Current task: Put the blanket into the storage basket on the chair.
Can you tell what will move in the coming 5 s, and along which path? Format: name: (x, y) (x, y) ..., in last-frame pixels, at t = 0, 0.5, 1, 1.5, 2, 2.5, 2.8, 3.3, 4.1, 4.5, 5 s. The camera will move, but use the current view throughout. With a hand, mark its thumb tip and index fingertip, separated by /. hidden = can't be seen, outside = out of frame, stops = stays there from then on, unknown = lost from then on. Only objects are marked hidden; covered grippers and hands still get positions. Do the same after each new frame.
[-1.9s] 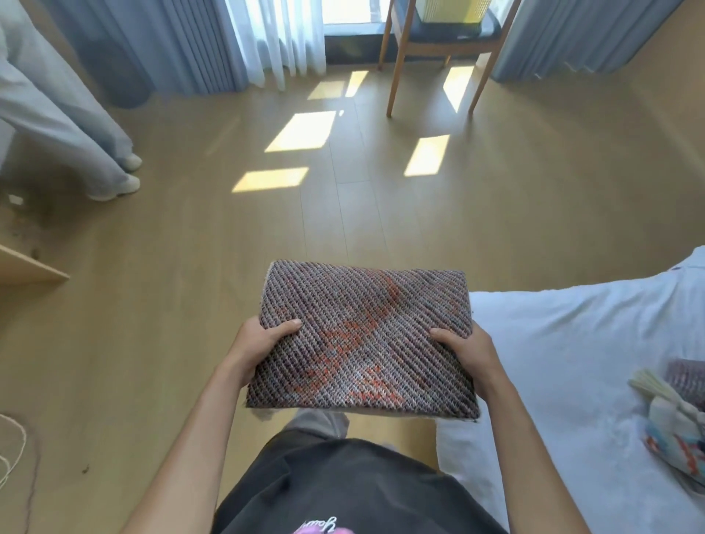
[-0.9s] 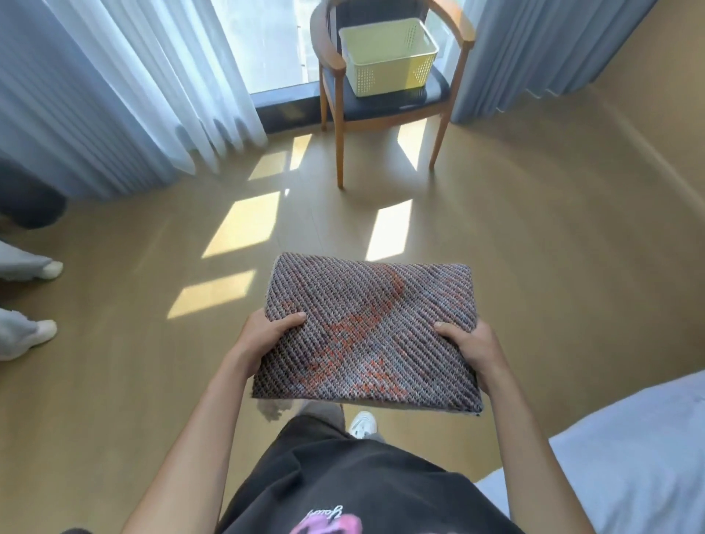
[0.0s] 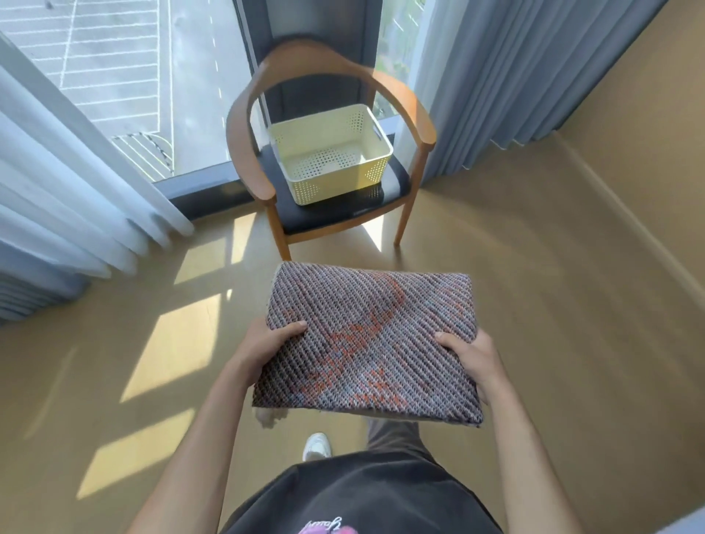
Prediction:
folded gray and orange knit blanket: (369, 344) (387, 204) (353, 116) (359, 51) (335, 121) (332, 132) (335, 143) (332, 163) (330, 162) (331, 164) (329, 152)
left hand: (310, 322)/(299, 315) (337, 193)/(321, 196) (308, 111)/(296, 121) (315, 49)/(306, 63) (302, 123)/(291, 132) (291, 138)/(278, 138) (320, 138)/(311, 134) (312, 167)/(302, 149) (329, 151)/(316, 144) (310, 161)/(291, 156) (307, 132)/(297, 133)
right hand: (433, 336)/(442, 323) (437, 184)/(441, 178) (393, 95)/(396, 89) (395, 32)/(399, 25) (366, 102)/(369, 98) (364, 110)/(375, 103) (352, 128)/(352, 120) (353, 147)/(353, 142) (332, 153)/(331, 143) (344, 149)/(349, 136) (363, 121)/(365, 128)

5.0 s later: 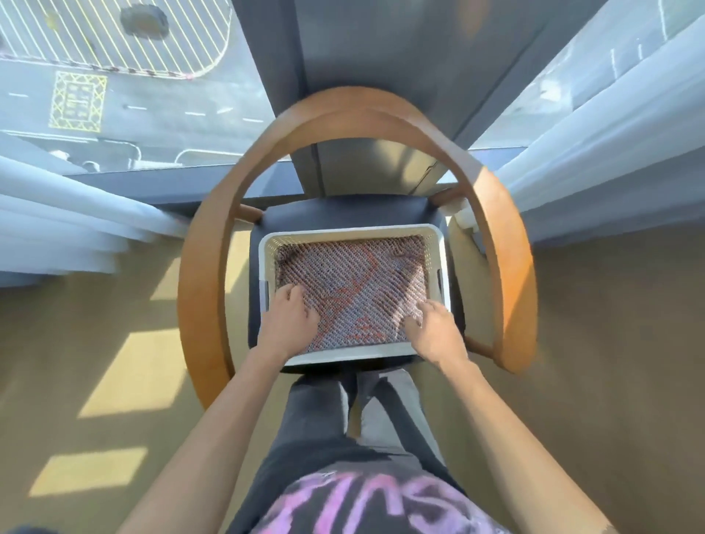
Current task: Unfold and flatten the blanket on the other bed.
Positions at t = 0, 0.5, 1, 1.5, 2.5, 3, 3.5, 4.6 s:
left hand: (311, 305)/(301, 283) (387, 369)/(379, 358) outside outside outside outside outside outside
right hand: (413, 317)/(415, 317) (484, 413)/(480, 403) outside outside outside outside outside outside

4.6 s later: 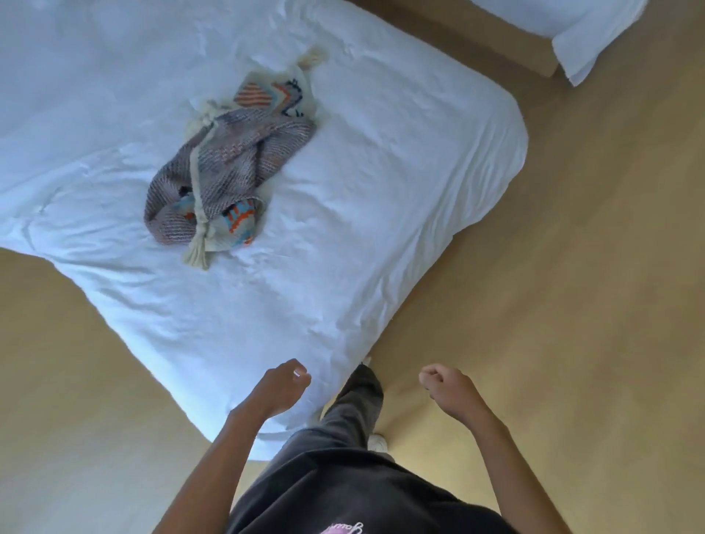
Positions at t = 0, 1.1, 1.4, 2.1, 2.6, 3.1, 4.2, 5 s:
patterned knit blanket with tassels: (229, 165) (229, 165) (229, 165) (239, 170) (247, 177) (277, 173) (297, 164) (279, 189)
left hand: (306, 373)/(306, 372) (292, 226)/(295, 232) (253, 217)/(252, 222) (233, 212)/(220, 207) (277, 202)/(271, 200) (352, 171)/(349, 168) (355, 207)/(344, 213) (271, 318)/(258, 317)
right hand: (421, 375)/(416, 376) (345, 165)/(348, 172) (286, 162)/(288, 168) (226, 179)/(204, 186) (289, 148)/(285, 152) (344, 130)/(352, 131) (375, 177)/(380, 174) (250, 243)/(240, 251)

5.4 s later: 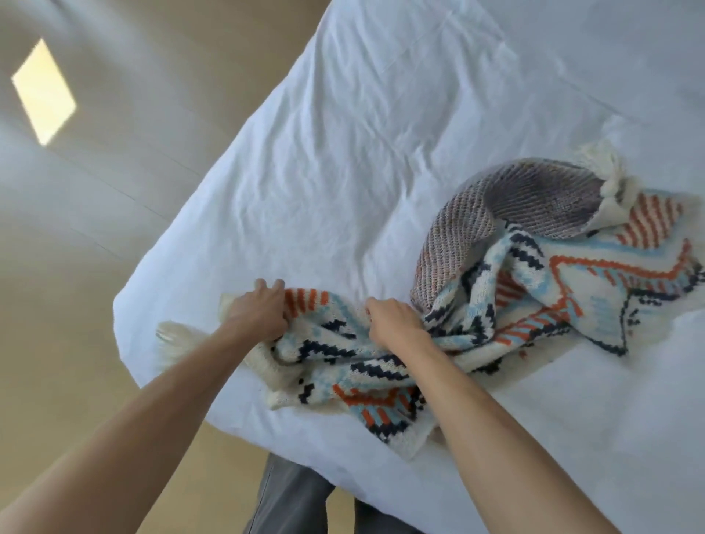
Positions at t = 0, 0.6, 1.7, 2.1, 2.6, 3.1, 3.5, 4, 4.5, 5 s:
patterned knit blanket with tassels: (468, 297) (468, 229) (430, 255) (435, 269) (443, 264) (442, 264) (482, 256) (504, 247) (532, 256) (523, 253)
left hand: (276, 313)/(277, 292) (294, 152)/(299, 95) (241, 342)/(244, 320) (337, 362)/(332, 328) (476, 255)/(479, 230) (449, 191)/(447, 179) (610, 176)/(626, 167) (631, 279)/(651, 267) (667, 391)/(630, 349) (643, 399)/(620, 371)
right hand: (378, 324)/(369, 304) (414, 164)/(403, 146) (383, 375)/(375, 348) (419, 375)/(417, 368) (554, 269)/(556, 248) (562, 217)/(576, 204) outside outside (644, 335)/(662, 319) outside

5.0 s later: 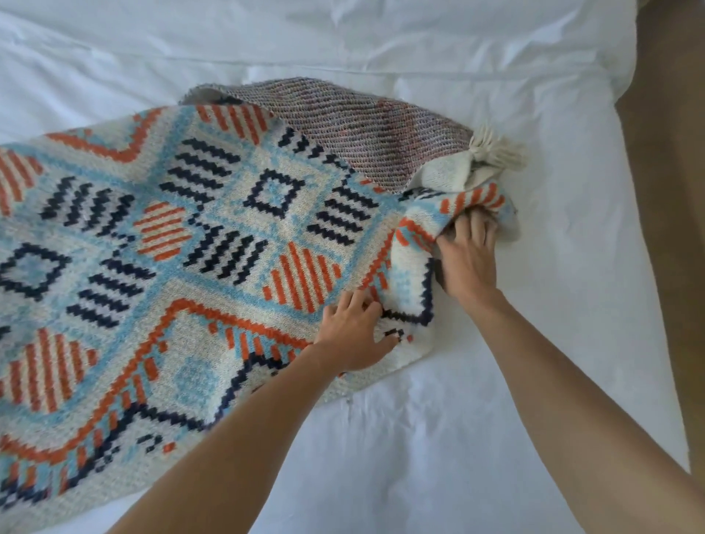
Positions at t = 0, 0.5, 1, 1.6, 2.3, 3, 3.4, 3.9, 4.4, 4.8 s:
patterned knit blanket with tassels: (226, 253) (234, 255) (258, 280) (249, 323) (249, 321) (210, 353) (208, 360) (226, 347) (226, 347) (274, 348)
left hand: (397, 334)/(380, 313) (396, 369)/(384, 315) (342, 390)/(359, 373) (341, 499)/(355, 463) (36, 530)/(59, 471) outside outside outside/(1, 434) (240, 414)/(244, 377) (441, 403)/(439, 373)
right hand: (446, 252)/(442, 229) (504, 321)/(501, 298) (490, 426)/(486, 385) (496, 497)/(495, 465) (193, 478)/(167, 440) outside outside (125, 485)/(136, 459) (351, 423)/(349, 405) (587, 453)/(580, 428)

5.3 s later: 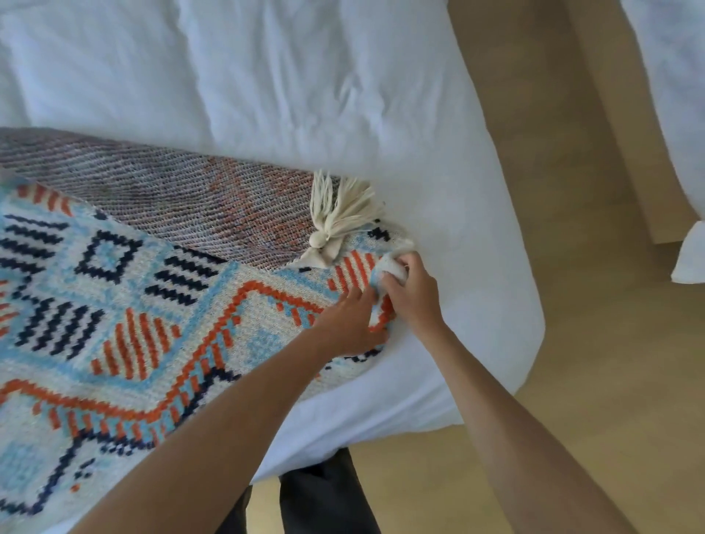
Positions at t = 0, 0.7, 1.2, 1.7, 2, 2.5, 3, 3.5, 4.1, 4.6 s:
patterned knit blanket with tassels: (116, 286) (99, 293) (137, 299) (148, 300) (146, 298) (126, 293) (108, 296) (137, 265) (163, 255) (186, 229)
left hand: (383, 329)/(375, 295) (306, 300)/(309, 292) (378, 325)/(379, 323) (373, 331)/(376, 327) (373, 331)/(377, 325) (353, 301)/(356, 289) (240, 273)/(219, 233) (189, 148)/(185, 117) (217, 145)/(207, 121) (163, 51)/(161, 27)
right hand: (384, 274)/(392, 266) (345, 290)/(352, 281) (449, 326)/(459, 341) (450, 351)/(459, 355) (445, 353)/(465, 365) (431, 327)/(440, 315) (319, 260)/(306, 240) (342, 72)/(333, 63) (316, 99)/(314, 81) outside

